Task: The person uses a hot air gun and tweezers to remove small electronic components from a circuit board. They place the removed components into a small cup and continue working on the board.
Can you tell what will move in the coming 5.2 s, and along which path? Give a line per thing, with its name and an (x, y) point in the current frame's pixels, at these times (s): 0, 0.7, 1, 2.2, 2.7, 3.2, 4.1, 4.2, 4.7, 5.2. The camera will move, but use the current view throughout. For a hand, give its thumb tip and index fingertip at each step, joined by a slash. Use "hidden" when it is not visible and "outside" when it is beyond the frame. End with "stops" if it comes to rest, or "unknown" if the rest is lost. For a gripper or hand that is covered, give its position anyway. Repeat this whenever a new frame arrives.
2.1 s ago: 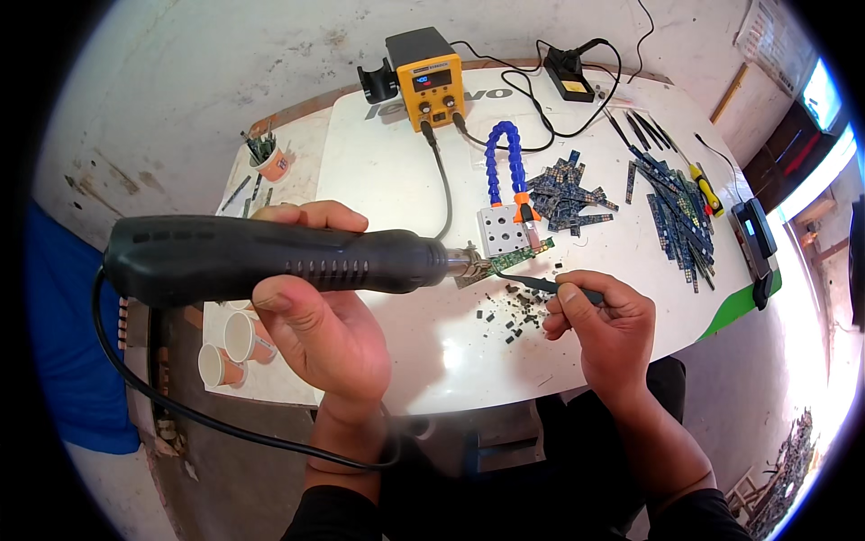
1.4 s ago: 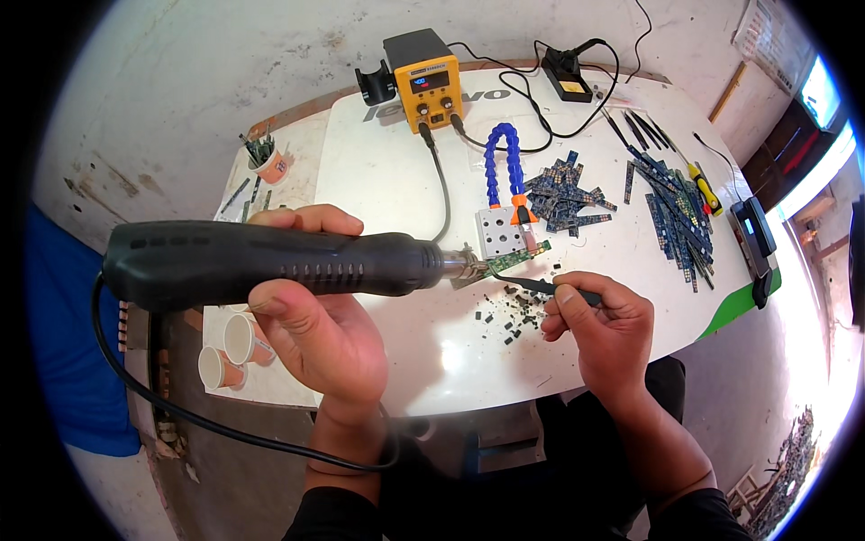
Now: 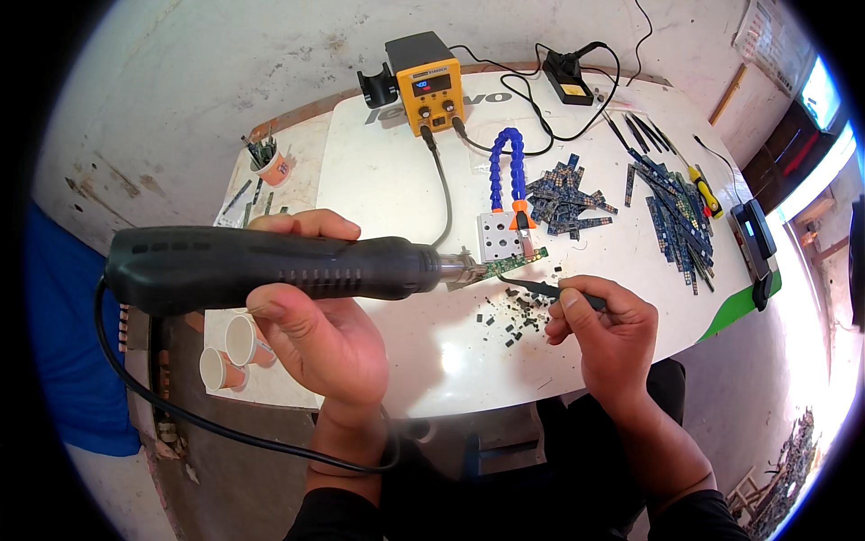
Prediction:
black hot air gun: (281, 268) (270, 274) (270, 275) (262, 282) stops
black curved tweezers: (545, 289) (525, 297) (525, 299) (519, 307) (524, 304) (522, 297) (511, 311) stops
left hand: (235, 302)/(286, 210) (216, 308)/(264, 220) (217, 309)/(264, 219) (207, 312)/(255, 225) stops
right hand: (565, 298)/(556, 285) (545, 304)/(537, 293) (544, 308)/(537, 296) (540, 315)/(533, 303) (543, 310)/(537, 298) (535, 306)/(528, 291) (528, 321)/(523, 307) (530, 320)/(525, 307) stops

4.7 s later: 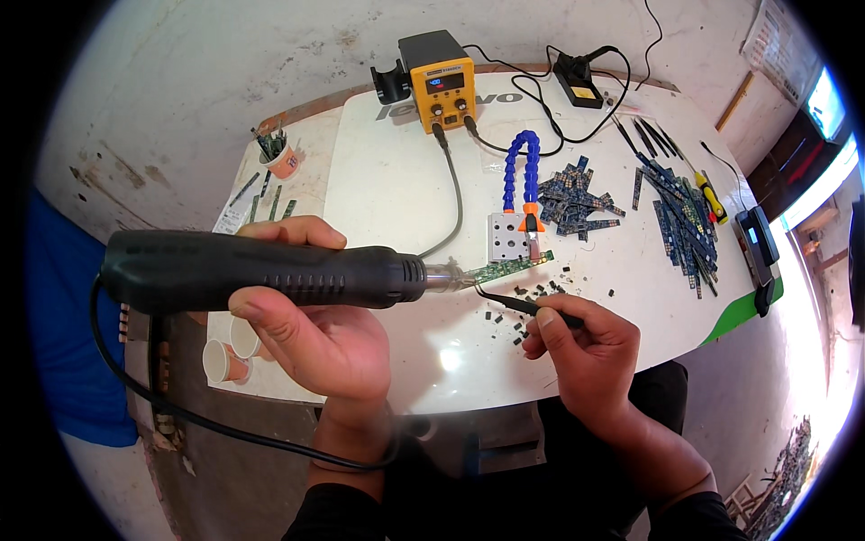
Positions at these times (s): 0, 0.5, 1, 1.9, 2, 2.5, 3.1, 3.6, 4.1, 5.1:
black hot air gun: (274, 272) (275, 273) (273, 274) (284, 265) stops
black curved tweezers: (524, 307) (525, 312) (522, 310) (548, 294) stops
left hand: (216, 301)/(268, 216) (219, 302)/(268, 218) (218, 303)/(264, 219) (235, 296)/(286, 215) (240, 296)/(288, 214) unknown
right hand: (540, 320)/(535, 306) (544, 323)/(538, 311) (542, 321)/(536, 308) (568, 304)/(560, 290) (569, 305)/(561, 291) (566, 307)/(557, 294) (571, 305)/(561, 292) (569, 305)/(559, 290) stops

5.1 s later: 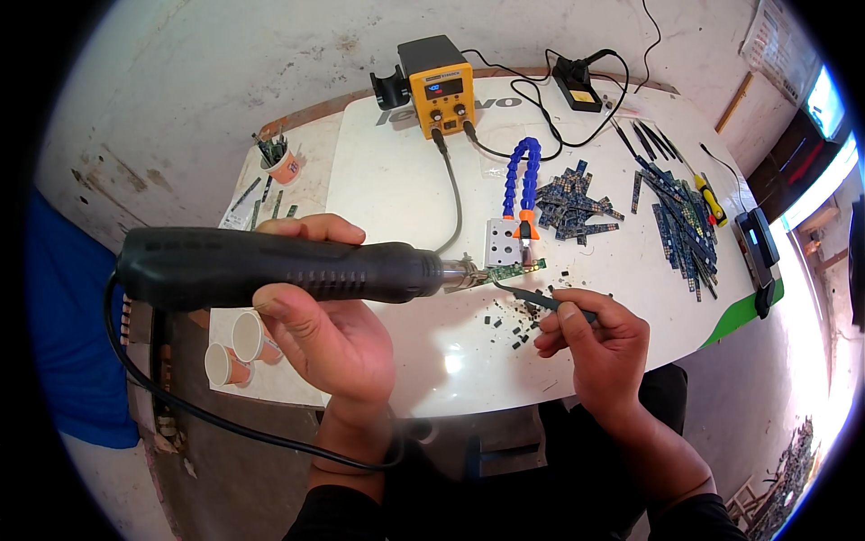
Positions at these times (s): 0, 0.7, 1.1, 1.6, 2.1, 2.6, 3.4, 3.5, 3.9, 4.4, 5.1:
left hand: (244, 298)/(293, 214) (236, 300)/(281, 223) (239, 299)/(286, 219) (248, 303)/(304, 213) (252, 303)/(309, 212) (259, 302)/(316, 211) (258, 302)/(314, 213) stops

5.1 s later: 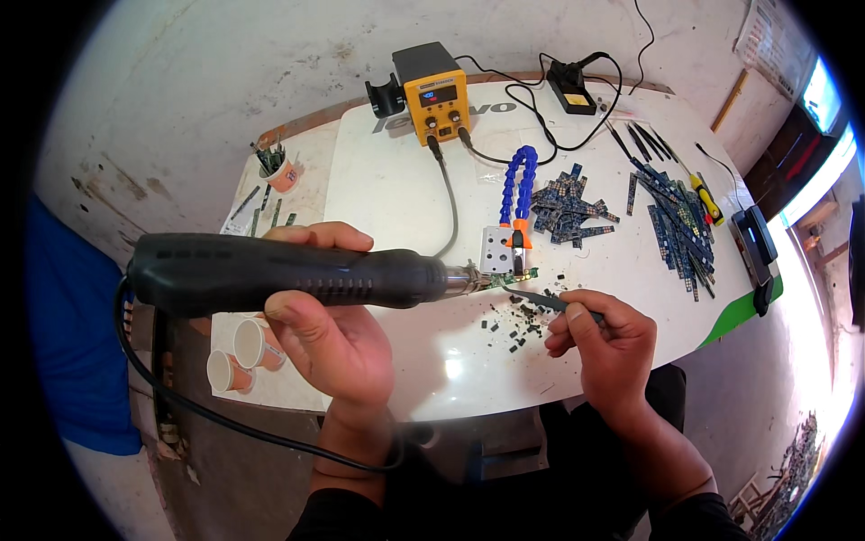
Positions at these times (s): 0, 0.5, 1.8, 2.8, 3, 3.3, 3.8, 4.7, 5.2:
black curved tweezers: (549, 302) (536, 310) stops
left hand: (255, 307)/(305, 222) (256, 306)/(301, 223) (247, 307)/(294, 224) (236, 305)/(276, 229) unknown
right hand: (570, 310)/(558, 298) (563, 316)/(549, 304) (559, 320)/(546, 306) stops

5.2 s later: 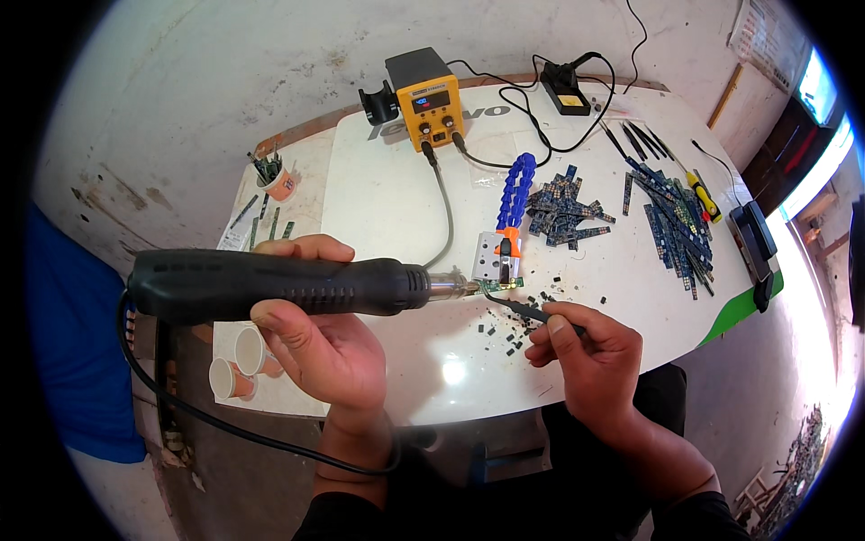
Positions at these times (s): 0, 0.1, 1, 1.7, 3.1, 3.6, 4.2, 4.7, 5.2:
black hot air gun: (288, 285) (282, 286) (255, 292) (256, 294) (248, 291) (249, 291) (263, 292) (280, 291) (292, 292)
black curved tweezers: (530, 312) (523, 316) (489, 316) (509, 316) (479, 311) (472, 313) (518, 310) (550, 314) (540, 320)
left hand: (246, 312)/(284, 242) (237, 310)/(278, 237) (201, 316)/(244, 250) (193, 316)/(235, 245) (186, 313)/(218, 251) (188, 313)/(220, 254) (193, 315)/(228, 251) (204, 316)/(244, 243) (216, 316)/(259, 239)
right hand: (552, 324)/(541, 308) (545, 326)/(534, 311) (514, 327)/(504, 312) (534, 326)/(524, 312) (506, 325)/(497, 305) (494, 331)/(488, 308) (546, 325)/(536, 307) (574, 331)/(565, 311) (570, 334)/(560, 316)

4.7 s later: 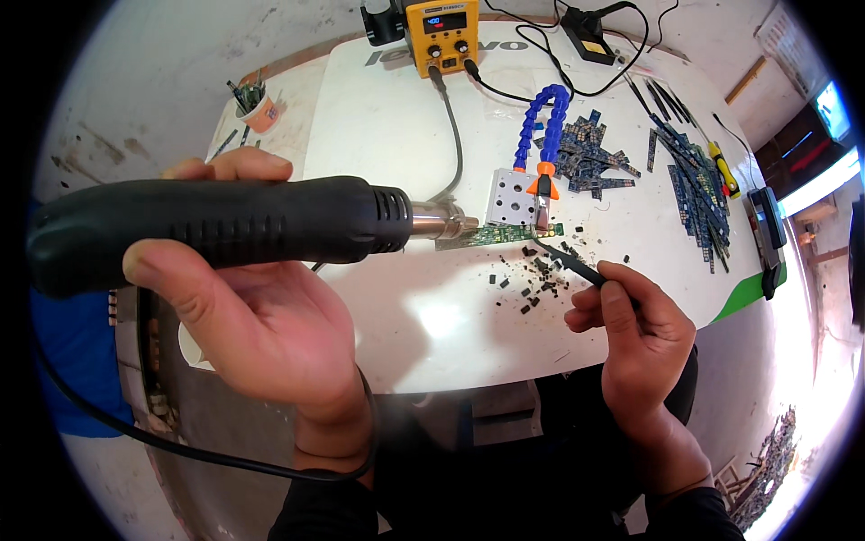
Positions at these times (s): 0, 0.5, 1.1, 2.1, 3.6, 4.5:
black hot air gun: (236, 223) (251, 223) (265, 215) (286, 209) stops
black curved tweezers: (580, 268) (569, 275) (632, 240) (611, 249) (601, 255) (593, 260)
left hand: (129, 267)/(193, 159) (141, 265)/(212, 150) (168, 274)/(249, 133) (214, 271)/(296, 130) stops
right hand: (608, 291)/(597, 267) (604, 295)/(592, 272) (652, 256)/(649, 234) (615, 254)/(623, 238) (607, 264)/(622, 253) (604, 272)/(616, 267)

